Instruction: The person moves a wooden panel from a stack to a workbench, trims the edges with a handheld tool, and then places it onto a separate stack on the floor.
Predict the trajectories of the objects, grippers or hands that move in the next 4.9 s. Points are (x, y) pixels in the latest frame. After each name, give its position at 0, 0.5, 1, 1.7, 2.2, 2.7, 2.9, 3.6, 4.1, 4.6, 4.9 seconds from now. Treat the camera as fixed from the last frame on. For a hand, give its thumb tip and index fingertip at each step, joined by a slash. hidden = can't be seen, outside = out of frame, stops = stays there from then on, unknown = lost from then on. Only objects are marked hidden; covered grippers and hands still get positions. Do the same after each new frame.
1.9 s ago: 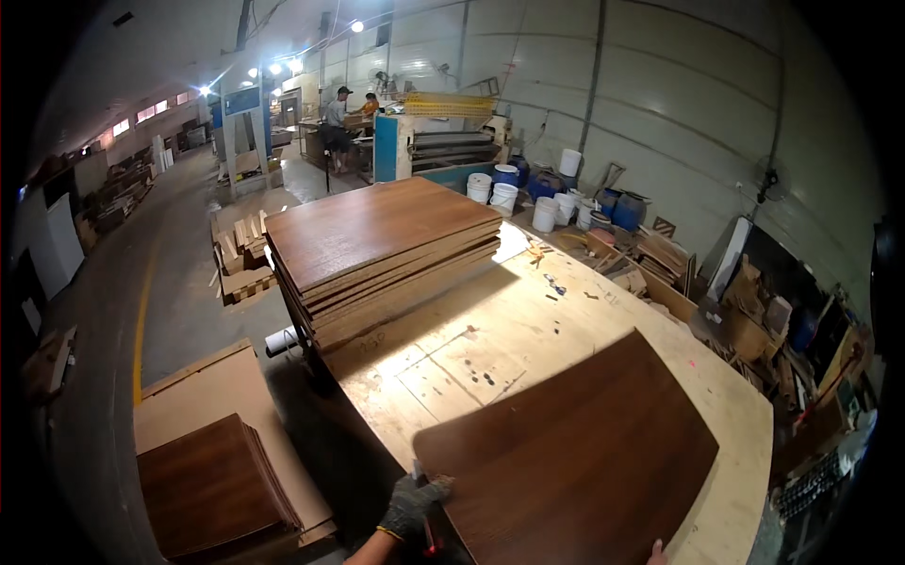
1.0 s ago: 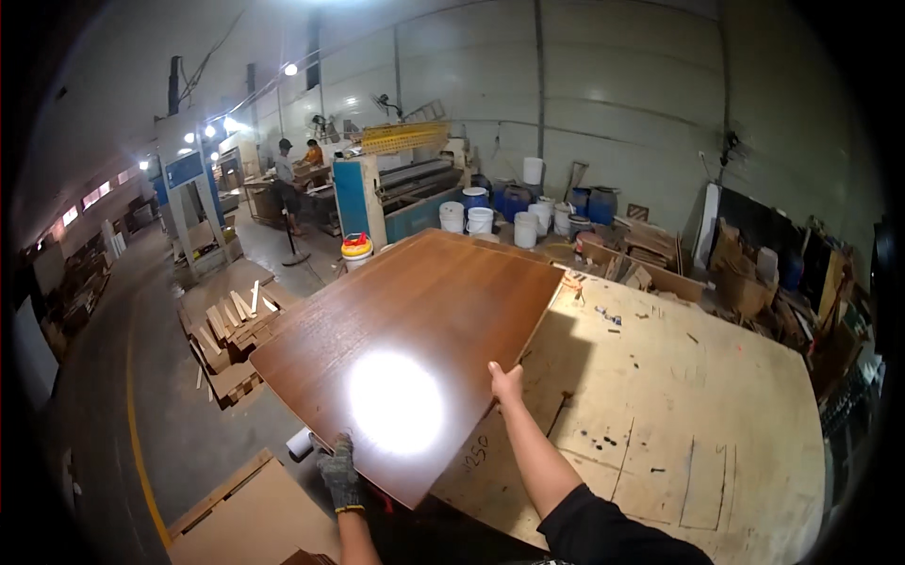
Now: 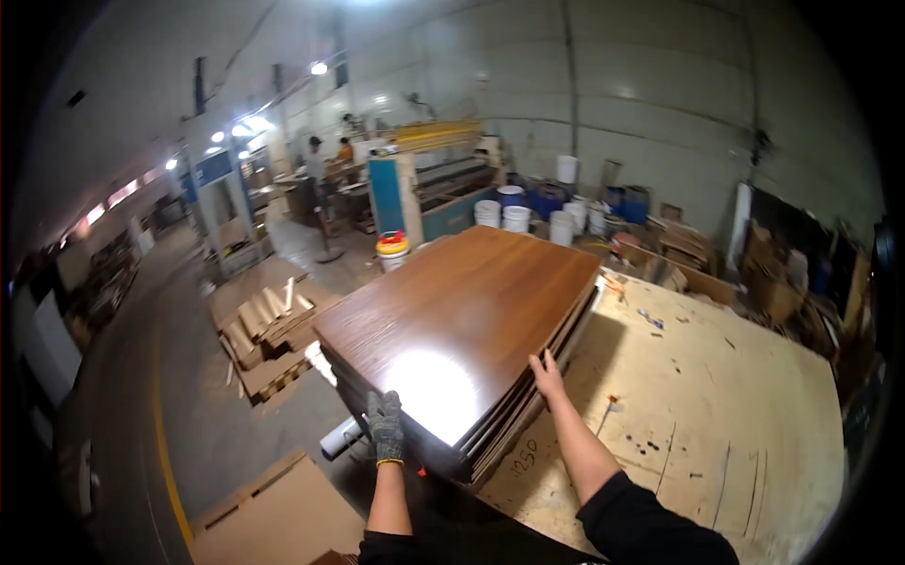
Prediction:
left hand: (391, 395)/(378, 392) outside unknown
right hand: (529, 357)/(546, 347) (674, 530)/(682, 512) outside outside outside outside outside outside unknown

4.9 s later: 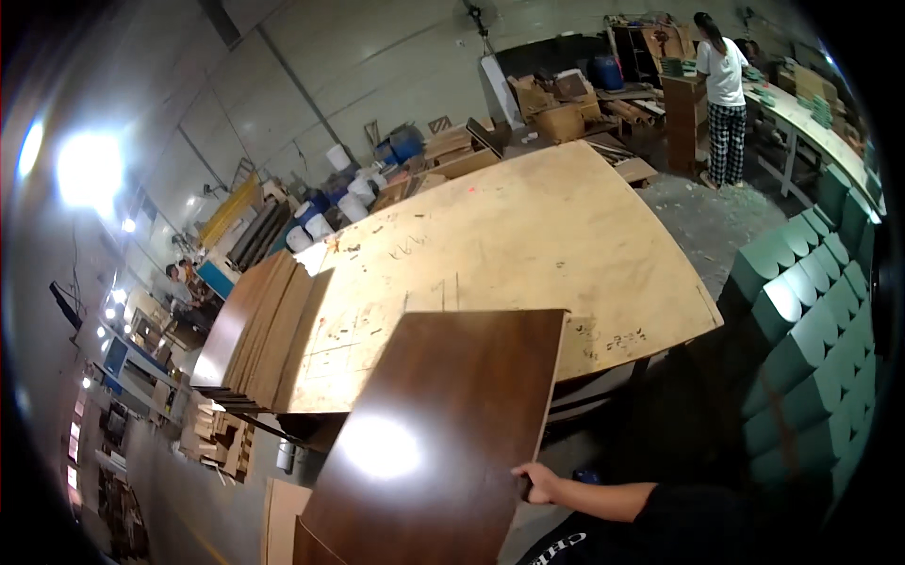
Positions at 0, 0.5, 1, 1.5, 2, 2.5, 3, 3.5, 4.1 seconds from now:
brown wood-grain panel: (438, 435) (449, 359) (460, 354) (463, 369) (457, 385) (460, 381) (464, 376) (468, 371) (456, 359)
orange utility knife: hidden (440, 512) (506, 533) (504, 501) hidden hidden hidden (513, 532) (478, 517)
left hand: (396, 533)/(401, 532) (411, 460)/(412, 464) (486, 514)/(498, 507) (511, 505)/(497, 499) (515, 489)/(505, 483) (513, 491)/(502, 495) (515, 490)/(506, 496) (521, 518)/(516, 512) (484, 511)/(464, 516)
right hand: (512, 470)/(502, 470) (531, 341)/(532, 327) (528, 467)/(506, 442) (519, 443)/(504, 418) (503, 391)/(493, 355) unknown

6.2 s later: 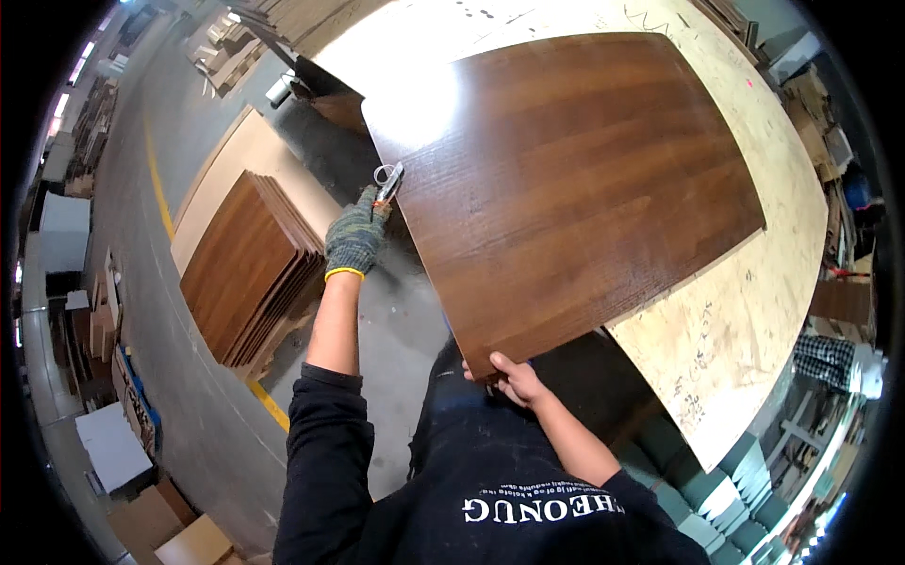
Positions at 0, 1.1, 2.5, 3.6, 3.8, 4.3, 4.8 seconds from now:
brown wood-grain panel: (566, 184) (615, 253) (657, 291) (660, 258) stops
orange utility knife: (383, 198) (447, 336) (445, 371) (549, 196) (568, 168) (600, 110) (601, 102)
left hand: (385, 207)/(370, 189) (446, 352)/(428, 329) (446, 379)/(437, 360) (543, 203)/(538, 181) (564, 175)/(556, 156) (598, 112)/(588, 103) (600, 107)/(593, 101)
right hand: (494, 353)/(475, 350) (645, 412)/(647, 410) (535, 382)/(515, 349) (525, 387)/(510, 355) (524, 391)/(511, 358) (537, 382)/(557, 364) (593, 411)/(618, 411)

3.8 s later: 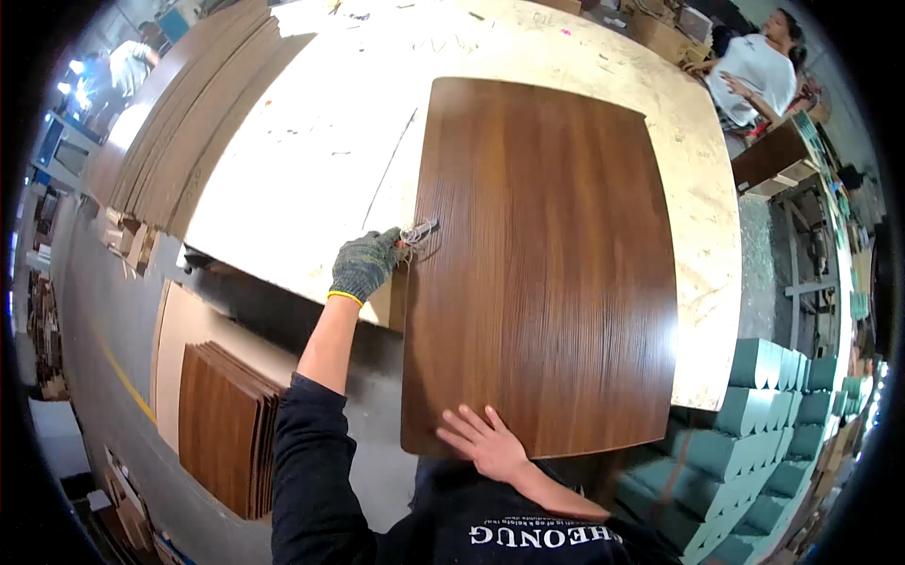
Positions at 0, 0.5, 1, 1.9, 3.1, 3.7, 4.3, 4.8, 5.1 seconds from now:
brown wood-grain panel: (540, 261) (544, 253) (542, 254) (520, 306) (499, 273) (490, 260) (461, 265) (484, 270) (481, 275)
orange utility knife: (407, 240) (418, 163) (416, 155) (389, 445) (351, 366) (313, 352) (299, 343) (333, 409) (347, 425)
left hand: (404, 250)/(393, 235) (416, 167)/(407, 162) (416, 160)/(410, 158) (411, 448)/(410, 446) (361, 372)/(345, 375) (322, 359)/(308, 361) (306, 355)/(292, 343) (337, 421)/(320, 400) (349, 440)/(337, 428)
right hand: (472, 448)/(442, 428) (480, 435)/(488, 412) (549, 433)/(575, 420) (626, 399)/(625, 393) (552, 358)/(563, 318) (568, 359)/(576, 325) (400, 392)/(379, 338) (432, 394)/(391, 375) (443, 415)/(402, 380)

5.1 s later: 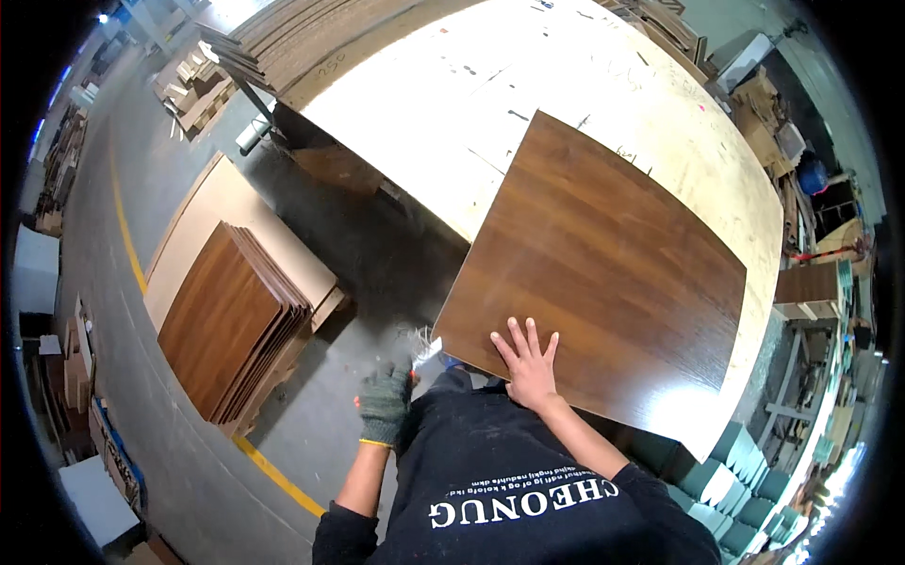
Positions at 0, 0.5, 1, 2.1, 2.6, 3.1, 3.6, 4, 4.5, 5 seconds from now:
brown wood-grain panel: (601, 275) (597, 276) (604, 272) (609, 279) (612, 287) (644, 306) (647, 341) (648, 313) (648, 312) (645, 301)
orange utility knife: (417, 363) (415, 344) (445, 271) (504, 153) (490, 136) (446, 259) (398, 400) (525, 447) (415, 379) (357, 523)
left hand: (413, 379)/(404, 363) (409, 357)/(406, 338) (438, 281)/(439, 258) (494, 155)/(494, 148) (486, 141)/(481, 136) (428, 314)/(424, 301) (419, 410)/(412, 400) (532, 454)/(527, 448) (423, 380)/(412, 361) (365, 528)/(354, 528)
right hand: (512, 382)/(495, 337) (516, 374)/(492, 339) (512, 378)/(490, 339) (481, 390)/(481, 350) (484, 387)/(476, 348) (620, 419)/(634, 426) (701, 413)/(701, 396) (642, 363)/(664, 344) (657, 373)/(672, 355) (549, 349)/(567, 311)

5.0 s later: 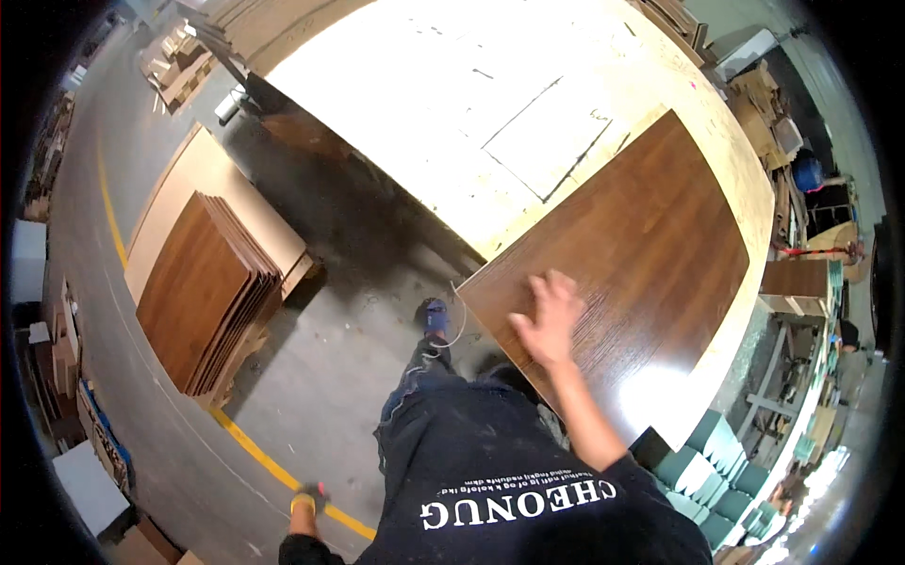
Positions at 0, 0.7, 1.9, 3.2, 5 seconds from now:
brown wood-grain panel: (622, 275) (633, 268) (627, 269) (627, 242) (623, 298)
orange utility knife: (321, 490) (373, 345) (428, 323) (433, 308) (457, 355)
left hand: (328, 496)/(318, 495) (388, 353)/(378, 326) (431, 329)/(423, 302) (433, 318)/(421, 315) (469, 357)/(463, 342)
right hand: (514, 318)/(536, 279) (452, 289)/(447, 253) (549, 227)/(576, 202) (550, 236)/(576, 211) (626, 375)/(647, 353)

